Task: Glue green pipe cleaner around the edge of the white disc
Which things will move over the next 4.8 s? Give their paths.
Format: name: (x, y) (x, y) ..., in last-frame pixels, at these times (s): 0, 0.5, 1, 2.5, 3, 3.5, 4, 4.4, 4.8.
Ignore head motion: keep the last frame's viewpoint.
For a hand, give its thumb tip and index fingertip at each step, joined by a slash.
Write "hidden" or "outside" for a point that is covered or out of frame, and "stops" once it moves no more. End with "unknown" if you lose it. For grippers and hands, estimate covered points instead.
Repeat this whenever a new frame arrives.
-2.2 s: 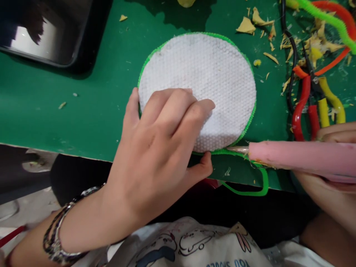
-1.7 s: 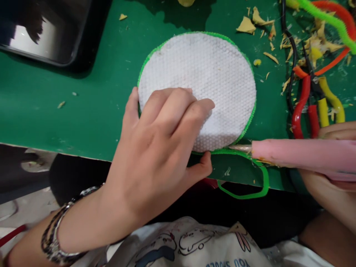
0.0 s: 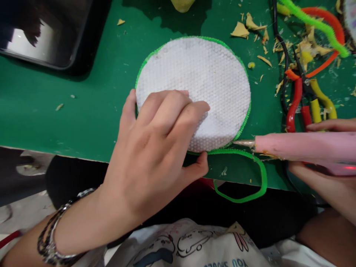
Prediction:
pink hot glue gun: (323, 148) (326, 144) (331, 143) (333, 140) (334, 139) (330, 138) (334, 140) (338, 141) (341, 140)
right hand: (284, 152)/(305, 141) (293, 148)/(322, 153) (296, 147)/(321, 141) (290, 146)/(308, 126) (298, 146)/(303, 130) (299, 147)/(309, 135) (292, 147)/(304, 133) (293, 149)/(314, 132) (302, 146)/(319, 140)

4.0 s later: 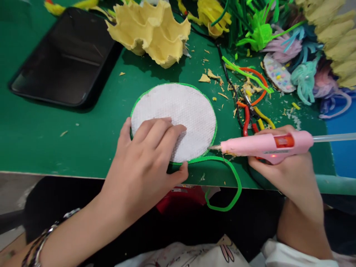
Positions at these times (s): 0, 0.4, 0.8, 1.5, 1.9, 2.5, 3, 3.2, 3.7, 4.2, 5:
pink hot glue gun: (269, 145) (272, 145) (272, 144) (275, 141) (274, 140) (275, 137) (275, 140) (273, 140) (276, 136) (276, 136) (274, 130)
right hand: (249, 152)/(253, 141) (250, 154)/(259, 140) (254, 151)/(261, 145) (259, 148)/(264, 144) (253, 148)/(263, 141) (258, 147)/(260, 144) (248, 148)/(264, 142) (252, 149)/(265, 141) (257, 145)/(262, 141) (258, 145)/(261, 138) (260, 142)/(271, 152)

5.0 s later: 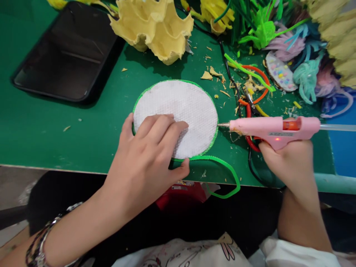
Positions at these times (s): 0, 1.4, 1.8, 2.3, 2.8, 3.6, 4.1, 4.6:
pink hot glue gun: (275, 129) (276, 127) (274, 127) (274, 123) (274, 119) (294, 116) (336, 137) (331, 137)
green pipe cleaner: (202, 157) (203, 157) (203, 158) (203, 157) (203, 157) (205, 158) (207, 158) (197, 152)
white textured disc: (175, 120) (176, 120) (176, 119) (175, 119) (175, 120) (177, 120) (178, 121) (170, 115)
left hand: (179, 150)/(187, 132) (180, 152)/(186, 130) (180, 152)/(186, 131) (180, 151)/(186, 131) (180, 151)/(187, 131) (182, 152)/(185, 131) (182, 152)/(187, 129) (173, 147)/(177, 122)
right hand: (262, 141)/(272, 150) (257, 139)/(270, 146) (254, 140)/(270, 147) (261, 139)/(272, 145) (262, 136)/(272, 142) (266, 124)/(279, 132) (314, 139)/(312, 143) (304, 148)/(313, 152)

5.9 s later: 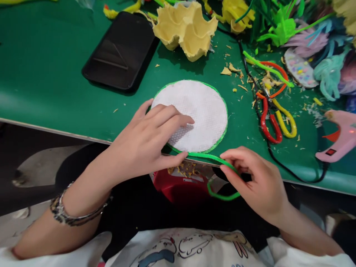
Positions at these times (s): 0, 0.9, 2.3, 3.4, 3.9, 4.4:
green pipe cleaner: (205, 156) (208, 153) (210, 149) (213, 147) stops
right hand: (222, 165)/(220, 163) (227, 150)/(235, 158) (226, 140)/(233, 145) (234, 133)/(235, 134) (234, 128)/(239, 129) (233, 125)/(239, 129)

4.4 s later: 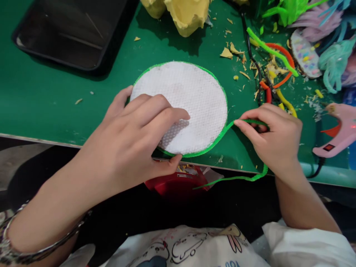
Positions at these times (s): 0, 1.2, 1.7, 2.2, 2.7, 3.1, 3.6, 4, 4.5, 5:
green pipe cleaner: (211, 146) (212, 145) (213, 143) (214, 135) (213, 133) (217, 131) (218, 130) (218, 130) (218, 130) (215, 130)
white textured disc: (179, 108) (178, 108) (179, 107) (186, 99) (190, 96) (191, 96) stops
left hand: (179, 144)/(185, 122) (179, 143)/(185, 122) (180, 142)/(184, 120) (176, 133)/(184, 107) (173, 121)/(190, 83) (197, 136)/(198, 64) (197, 130)/(211, 57) (199, 137)/(222, 69) (199, 131)/(221, 73) (181, 108)/(175, 40)
right hand: (234, 120)/(240, 125) (229, 117)/(238, 121) (228, 115)/(235, 118) (240, 111)/(237, 112) (242, 113)/(237, 115) (241, 112)/(238, 116) (241, 113)/(239, 117) (241, 113)/(238, 116) (241, 113)/(238, 117) (243, 115)/(239, 115)

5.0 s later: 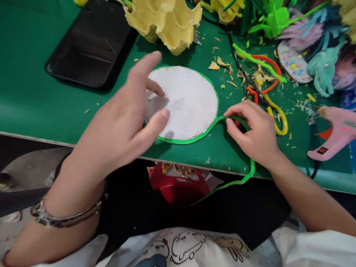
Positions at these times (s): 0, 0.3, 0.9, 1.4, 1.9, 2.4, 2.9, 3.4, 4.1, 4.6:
green pipe cleaner: (205, 133) (205, 134) (210, 146) (210, 150) stops
white textured disc: (179, 103) (179, 103) (192, 111) (193, 114) stops
left hand: (167, 114)/(162, 61) (160, 100)/(158, 73) (172, 96)/(183, 63) (173, 99)/(186, 65) (174, 98)/(186, 67) (173, 97)/(186, 65) (173, 98)/(186, 65) (174, 98)/(186, 66) (177, 94)/(179, 69) (196, 152)/(201, 96)
right hand: (229, 119)/(225, 119) (232, 123)/(228, 120) (226, 149)/(221, 150) (221, 145)/(222, 152) (224, 143)/(223, 149) (223, 141)/(224, 146) (222, 145)/(216, 144) (225, 147)/(217, 145) (221, 143)/(218, 145) (220, 144)/(217, 146)

